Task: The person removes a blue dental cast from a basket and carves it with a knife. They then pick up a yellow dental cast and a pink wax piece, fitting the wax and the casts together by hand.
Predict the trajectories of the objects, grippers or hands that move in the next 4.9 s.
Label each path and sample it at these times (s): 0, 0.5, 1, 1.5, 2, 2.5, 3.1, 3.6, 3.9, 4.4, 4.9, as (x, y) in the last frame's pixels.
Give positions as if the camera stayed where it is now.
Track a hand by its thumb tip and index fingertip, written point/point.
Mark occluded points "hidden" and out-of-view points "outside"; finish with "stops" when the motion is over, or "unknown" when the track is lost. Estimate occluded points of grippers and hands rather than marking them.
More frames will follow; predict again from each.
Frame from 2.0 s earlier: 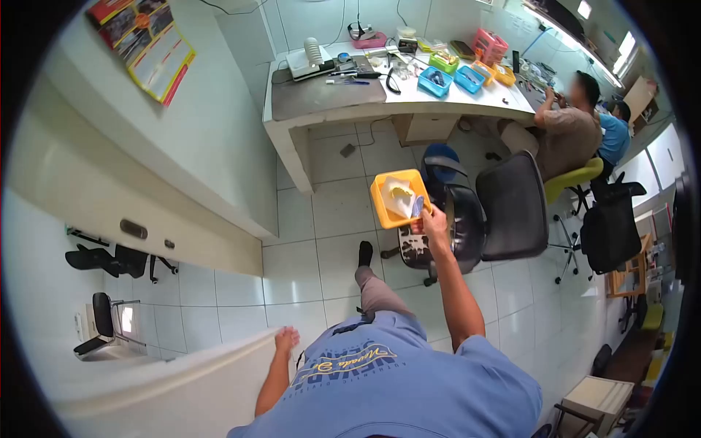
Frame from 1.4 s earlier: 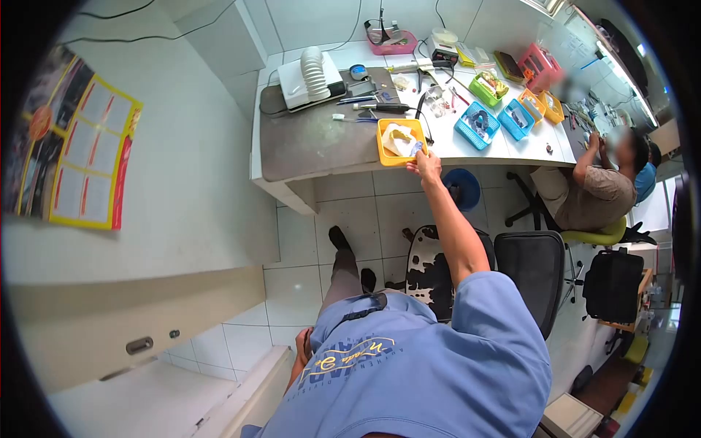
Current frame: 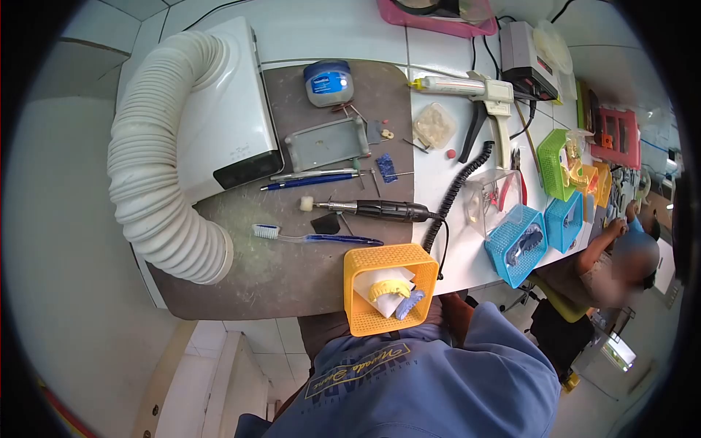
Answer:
yellow plastic basket: (389, 288) (389, 288) (389, 288) (389, 288) (389, 288) (389, 288) (384, 299) (377, 297) stops
blue dental cast: (409, 304) (409, 304) (409, 304) (409, 304) (409, 304) (409, 304) (397, 342) (270, 267) stops
black office chair: hidden hidden hidden hidden (354, 280) (326, 344) stops
left hand: (304, 337)/(302, 335) (315, 332)/(312, 331) (317, 333)/(313, 331) (298, 314)/(292, 313) (282, 296)/(281, 294) (339, 341)/(351, 352) (332, 332)/(349, 339) (271, 294)/(282, 246) (268, 295)/(284, 251) (268, 293)/(283, 252) (261, 282)/(283, 256)
right hand: (407, 287)/(414, 268) (422, 290)/(429, 274) (430, 286)/(438, 272) (423, 282)/(431, 270) (424, 285)/(433, 281) (424, 321)/(427, 310) (409, 348)/(419, 348) (331, 196)/(334, 193) (343, 175)/(339, 169) (343, 180)/(335, 170) (341, 201)/(334, 192)

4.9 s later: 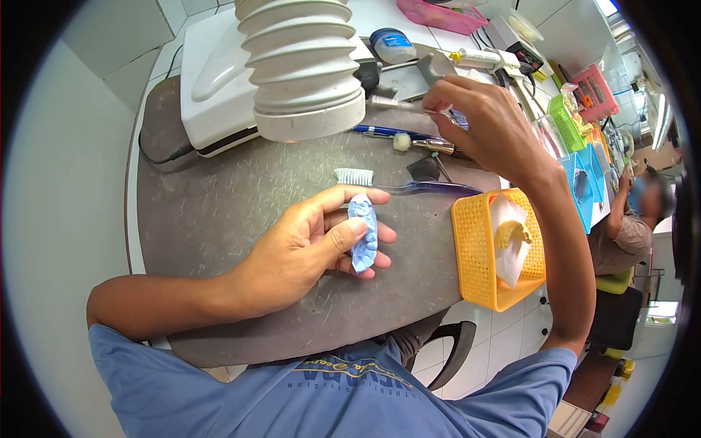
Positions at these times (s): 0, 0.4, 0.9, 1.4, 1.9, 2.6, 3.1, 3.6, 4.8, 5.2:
blue dental cast: (363, 232) (359, 242) (370, 263) (360, 269) (356, 272) (353, 270) (357, 245) stops
silver carving knife: (407, 106) (529, 214) (408, 331) (400, 328) (415, 330) (410, 330) (420, 318) (415, 315) stops
left hand: (368, 222)/(386, 198) (365, 234)/(385, 207) (375, 275)/(393, 234) (367, 283)/(393, 250) (365, 284)/(388, 250) (364, 281)/(383, 246) (348, 253)/(359, 228) (350, 256)/(363, 232) stops
right hand: (444, 118)/(437, 106) (499, 176)/(520, 176) (376, 308)/(404, 301) (365, 315)/(387, 303) (377, 314)/(402, 307) (376, 313)/(397, 306) (389, 298)/(408, 295) (377, 294)/(399, 291) stops

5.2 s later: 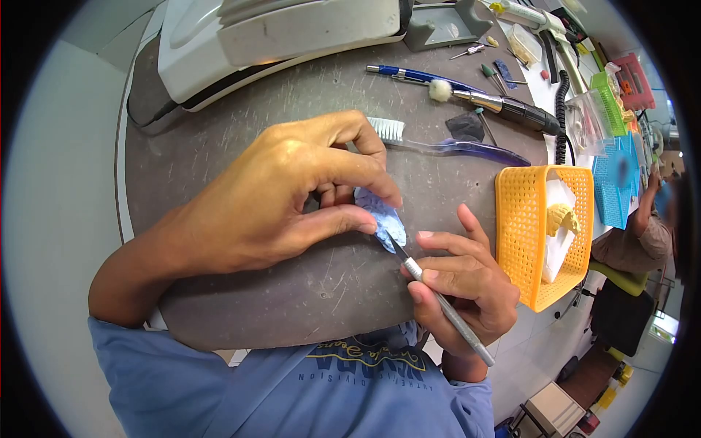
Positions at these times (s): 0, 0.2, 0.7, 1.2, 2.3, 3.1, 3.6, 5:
silver carving knife: (444, 306) (442, 306) (435, 310) (436, 321) (435, 316) (437, 311) (442, 308) (439, 303)
left hand: (369, 234)/(393, 205) (369, 233)/(392, 205) (373, 234)/(392, 203) (361, 249)/(367, 214) (365, 242)/(387, 213) (370, 240)/(388, 210) (373, 243)/(397, 211) (372, 239)/(389, 202)

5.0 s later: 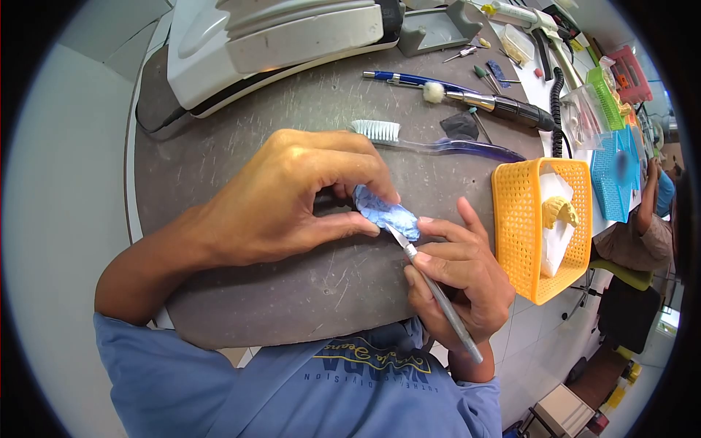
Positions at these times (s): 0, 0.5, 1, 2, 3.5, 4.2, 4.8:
blue dental cast: (386, 214) (385, 213) (384, 223) (384, 225) (375, 244) (374, 247) (379, 241)
silver carving knife: (438, 296) (439, 294) (432, 314) (433, 317) (452, 308) (435, 320) (435, 315)
left hand: (371, 234)/(386, 198) (371, 234)/(386, 198) (373, 242)/(371, 210) (371, 239)/(365, 216) (347, 256)/(387, 219) (348, 259)/(386, 222) (352, 255)/(394, 218)
right hand: (401, 264)/(418, 263) (409, 258)/(419, 257) (401, 273)/(421, 280) (404, 276)/(421, 282) (427, 265)/(442, 255) (401, 284)/(422, 284) (409, 274)/(418, 279)

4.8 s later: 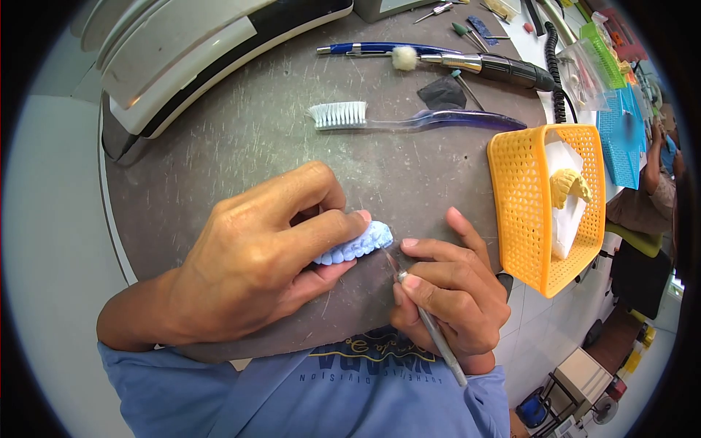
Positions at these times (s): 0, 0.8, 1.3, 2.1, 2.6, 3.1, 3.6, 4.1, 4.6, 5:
blue dental cast: (356, 244) (350, 249) (354, 251) (351, 238) (361, 235) (356, 236) (355, 235) (360, 252) (369, 255) (363, 242)
silver carving knife: (428, 322) (433, 326) (427, 324) (423, 321) (422, 315) (422, 316) (439, 300) (445, 316) (441, 314) (436, 314)
left hand: (330, 260)/(369, 217) (334, 261)/(362, 224) (340, 257)/(362, 227) (330, 256)/(361, 215) (334, 254)/(366, 218) (342, 251)/(366, 216) (337, 249)/(361, 215) (330, 263)/(370, 224) (329, 270)/(375, 230) (331, 261)/(367, 242)
right hand: (397, 275)/(405, 283) (398, 281)/(413, 289) (400, 274)/(410, 286) (389, 274)/(409, 281) (389, 269)/(403, 268) (388, 261)/(402, 256) (400, 247)/(417, 247) (401, 276)/(430, 273) (402, 284)/(428, 286) (403, 280)/(420, 286)

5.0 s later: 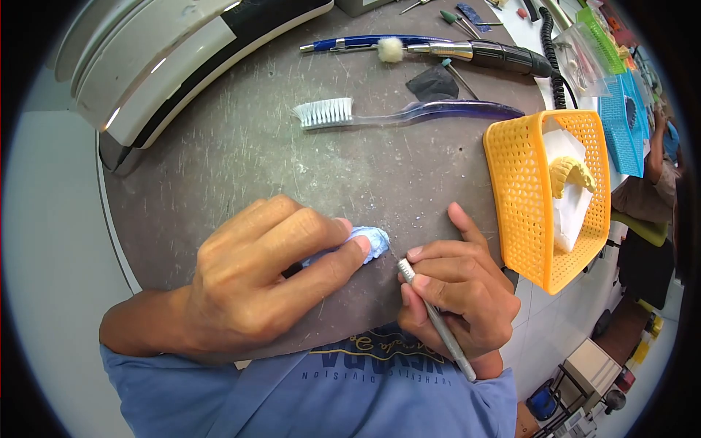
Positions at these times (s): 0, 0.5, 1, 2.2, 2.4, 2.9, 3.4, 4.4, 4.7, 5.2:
blue dental cast: (356, 242) (353, 239) (357, 240) (360, 248) (363, 250) (360, 253) (359, 251) (353, 244) (351, 241) (261, 204)
silver carving knife: (434, 314) (438, 321) (424, 316) (436, 313) (437, 319) (434, 321) (430, 320) (439, 314) (458, 313) (381, 153)
left hand: (325, 261)/(358, 242) (321, 259)/(349, 242) (333, 259)/(356, 238) (334, 264)/(365, 237) (335, 267)/(366, 243) (335, 265)/(363, 242) (338, 259)/(348, 247) (335, 262)/(347, 249) (331, 252)/(351, 240) (259, 212)/(371, 172)
right hand: (399, 279)/(416, 286) (404, 283)/(428, 286) (396, 279)/(413, 287) (399, 276)/(429, 275) (399, 283)/(429, 283) (397, 287)/(422, 291) (400, 284)/(419, 294) (410, 278)/(417, 281) (412, 280)/(426, 280) (427, 259)/(429, 189)

